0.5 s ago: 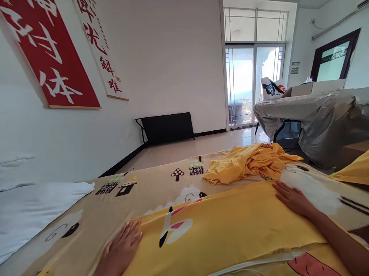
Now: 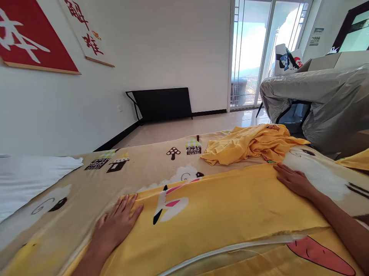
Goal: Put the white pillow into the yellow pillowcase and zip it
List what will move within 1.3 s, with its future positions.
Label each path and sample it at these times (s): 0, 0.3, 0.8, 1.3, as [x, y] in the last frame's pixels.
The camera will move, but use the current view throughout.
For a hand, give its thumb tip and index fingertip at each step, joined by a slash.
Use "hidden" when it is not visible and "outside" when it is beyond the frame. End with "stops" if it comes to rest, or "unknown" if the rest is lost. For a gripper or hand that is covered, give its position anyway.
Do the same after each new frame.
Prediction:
yellow pillowcase with rabbit and carrot print: [216, 230] [219, 240] [217, 238] [217, 245]
right hand: [279, 176]/[275, 167] [242, 188]/[235, 174] [250, 187]/[245, 176] [221, 210]/[216, 202]

